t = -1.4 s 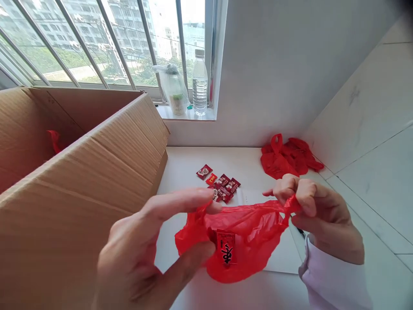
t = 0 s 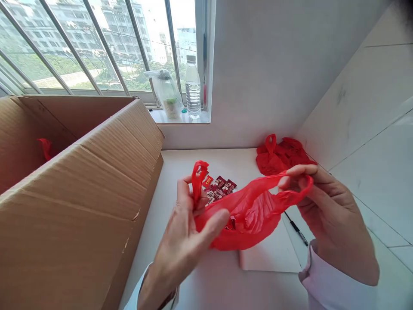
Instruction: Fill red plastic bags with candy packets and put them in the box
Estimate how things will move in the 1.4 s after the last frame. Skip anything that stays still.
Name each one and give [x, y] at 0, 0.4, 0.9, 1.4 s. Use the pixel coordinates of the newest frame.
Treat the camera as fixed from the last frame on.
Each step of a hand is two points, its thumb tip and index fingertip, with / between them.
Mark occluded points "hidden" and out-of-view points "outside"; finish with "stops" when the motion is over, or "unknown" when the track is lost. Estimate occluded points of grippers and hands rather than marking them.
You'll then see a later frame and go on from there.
red plastic bag with candy packets: [240, 217] [216, 232] [224, 237] [233, 251]
left hand: [224, 201]/[210, 183] [256, 268]/[263, 231] [233, 204]/[245, 214] [209, 241]/[223, 260]

